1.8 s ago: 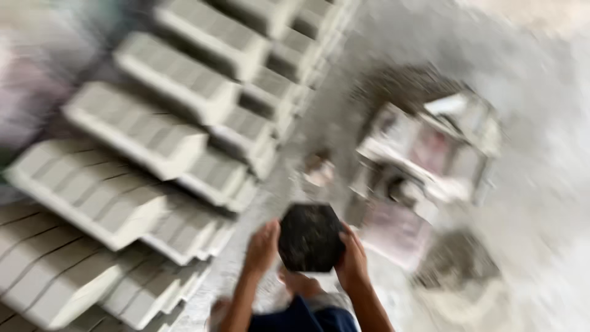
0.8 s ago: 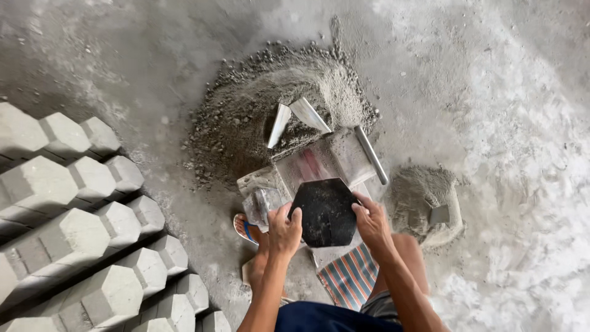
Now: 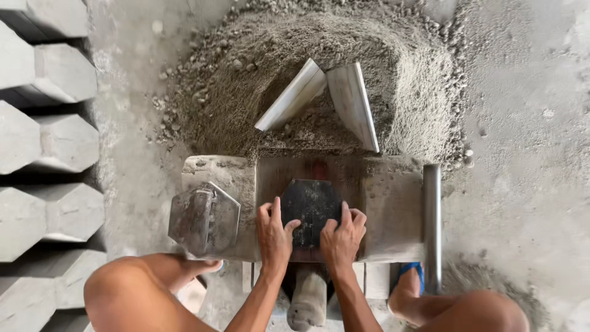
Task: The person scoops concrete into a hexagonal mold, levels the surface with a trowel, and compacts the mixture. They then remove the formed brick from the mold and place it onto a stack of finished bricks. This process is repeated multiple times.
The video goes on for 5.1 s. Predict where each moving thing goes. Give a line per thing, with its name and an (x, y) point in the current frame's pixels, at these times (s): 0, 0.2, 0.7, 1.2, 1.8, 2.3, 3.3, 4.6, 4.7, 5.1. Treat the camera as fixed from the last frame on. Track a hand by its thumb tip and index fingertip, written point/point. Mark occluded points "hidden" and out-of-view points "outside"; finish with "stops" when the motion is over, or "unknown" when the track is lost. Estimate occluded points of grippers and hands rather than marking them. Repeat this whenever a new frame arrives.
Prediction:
square steel mold with hexagonal cavity: (309, 288) (309, 288) (309, 288) (310, 290) (315, 230) (314, 206) stops
metal scoop blade: (291, 96) (291, 96) (291, 96) (291, 96) (291, 96) (291, 96) (251, 85) (266, 150) (256, 141) (274, 190)
wide metal scoop blade: (354, 104) (354, 104) (354, 104) (354, 104) (354, 104) (354, 104) (371, 88) (364, 144) (338, 152) (344, 182)
left hand: (297, 220)/(275, 198) (300, 227)/(278, 203) (272, 281)/(272, 269) (254, 270)/(251, 274) (233, 215)/(230, 211) (242, 166)/(228, 148) (247, 104)/(243, 97) (256, 167)/(261, 169) (249, 164)/(248, 160) (265, 226)/(266, 204)
right hand: (336, 222)/(343, 204) (337, 228)/(346, 208) (347, 302)/(347, 279) (368, 285)/(364, 280) (397, 225)/(385, 225) (388, 180)/(404, 162) (375, 96)/(376, 111) (390, 166)/(375, 169) (358, 172)/(349, 173) (371, 204)/(356, 177)

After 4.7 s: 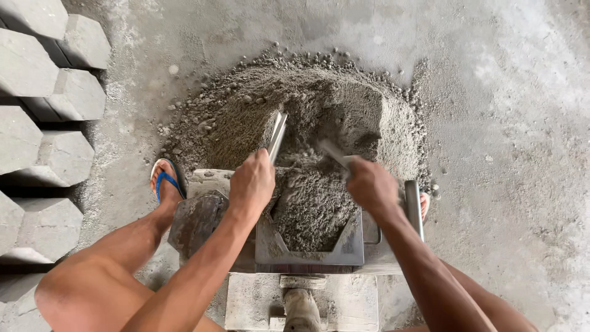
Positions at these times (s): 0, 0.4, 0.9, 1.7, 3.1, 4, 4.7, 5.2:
metal scoop blade: (277, 143) (287, 185) (308, 183) (263, 142) (240, 178) (299, 131) stops
wide metal scoop blade: (339, 159) (346, 178) (318, 291) (300, 156) (414, 216) (340, 134) stops
wooden hexagonal tamper: (153, 328) (153, 328) (153, 328) (153, 328) (153, 328) (153, 328) (153, 328) (132, 316)
left hand: (267, 164)/(264, 162) (276, 219)/(275, 203) (291, 198)/(307, 187) (264, 172)/(258, 162) (234, 196)/(233, 192) (243, 188)/(247, 187) (116, 277)/(104, 272) (138, 313)/(116, 299)
right hand: (355, 175)/(347, 178) (368, 197)/(354, 177) (335, 279)/(340, 281) (322, 154)/(315, 155) (398, 231)/(396, 239) (375, 207)/(375, 193) (60, 268)/(54, 256) (61, 285)/(98, 295)

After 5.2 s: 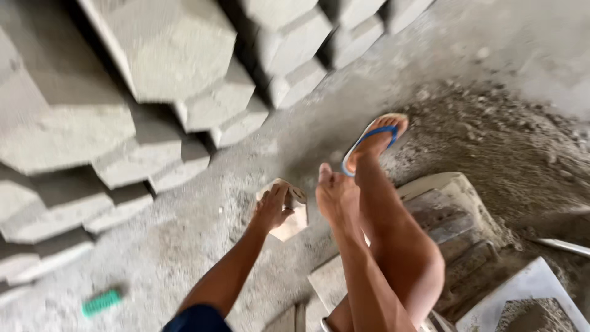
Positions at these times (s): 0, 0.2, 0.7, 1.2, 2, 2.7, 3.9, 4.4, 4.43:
wooden hexagonal tamper: (283, 208) (382, 193) outside outside outside outside outside (340, 176) (311, 181)
left hand: (293, 214)/(289, 187) (388, 179)/(387, 139) outside outside outside/(534, 324) outside outside (334, 174)/(337, 137) (312, 185)/(314, 150)
right hand: (320, 165)/(322, 195) (473, 207)/(506, 172) outside outside outside outside outside (365, 172)/(374, 153) (336, 178)/(346, 163)

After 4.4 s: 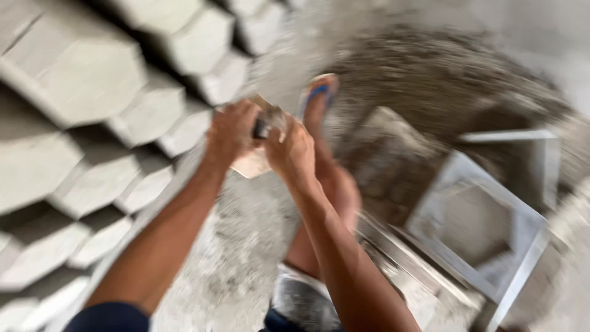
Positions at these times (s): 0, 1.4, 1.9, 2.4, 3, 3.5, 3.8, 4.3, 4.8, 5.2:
wooden hexagonal tamper: (255, 136) hidden hidden hidden hidden hidden hidden (268, 203) stops
flat rectangular trowel: hidden hidden hidden outside outside outside outside outside outside (560, 222)
left hand: (267, 146)/(260, 115) (574, 256)/outside outside outside outside outside (555, 240)/(554, 223) (507, 200)/(522, 186) (475, 182)/(490, 169) (478, 189)/(486, 173)
right hand: (277, 128)/(284, 114) outside outside outside outside outside outside outside (579, 273)/outside (509, 223)/(542, 207)

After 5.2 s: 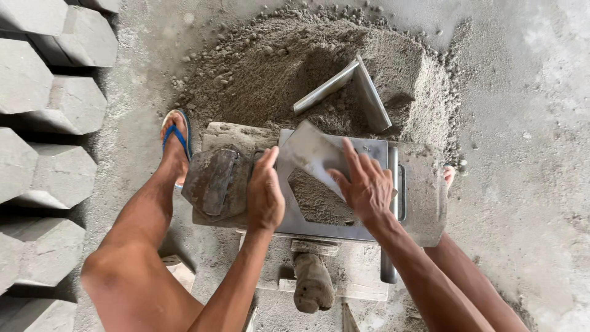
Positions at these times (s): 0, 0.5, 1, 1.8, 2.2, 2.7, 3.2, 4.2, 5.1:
steel pipe: (391, 214) (391, 214) (391, 214) (391, 214) (391, 214) (391, 214) (391, 214) (396, 221) (394, 228)
flat rectangular trowel: (330, 161) (364, 157) (314, 196) (400, 186) outside outside outside stops
metal hexagonal press plate with handle: (218, 183) (218, 183) (218, 183) (218, 183) (218, 183) (218, 183) (218, 183) (245, 183) (338, 188)
left hand: (267, 171)/(276, 148) (280, 169)/(284, 143) (222, 177)/(232, 148) (303, 171)/(303, 147) (553, 281)/(561, 266) outside (441, 217)/(438, 213) (271, 179)/(253, 166) (364, 202)/(357, 178)
right hand: (332, 173)/(348, 141) (369, 160)/(369, 151) (317, 201)/(336, 190) (391, 193)/(411, 204) outside outside (451, 234)/(457, 258) (409, 222)/(399, 237) (417, 230)/(413, 218)

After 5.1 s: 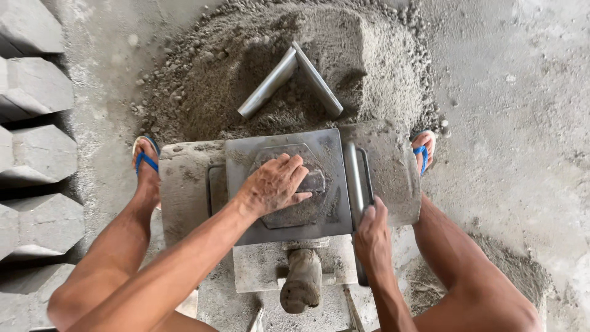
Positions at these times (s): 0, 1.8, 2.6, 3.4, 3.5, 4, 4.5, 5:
steel pipe: (357, 212) (308, 187) (306, 227) (302, 228) (307, 227) (303, 241) (411, 189) (412, 182)
left hand: (309, 196)/(298, 174) (278, 230)/(245, 167) (283, 232)/(251, 168) (280, 236)/(245, 170) (279, 235)/(246, 171) (282, 235)/(250, 170) (403, 177)/(392, 160) (212, 159)/(207, 158)
right hand: (372, 213)/(371, 199) (279, 207)/(280, 205) (288, 209)/(295, 229) (278, 210)/(285, 233) (286, 206)/(290, 227) (287, 220)/(289, 241) (396, 181)/(411, 193) (402, 179)/(422, 169)

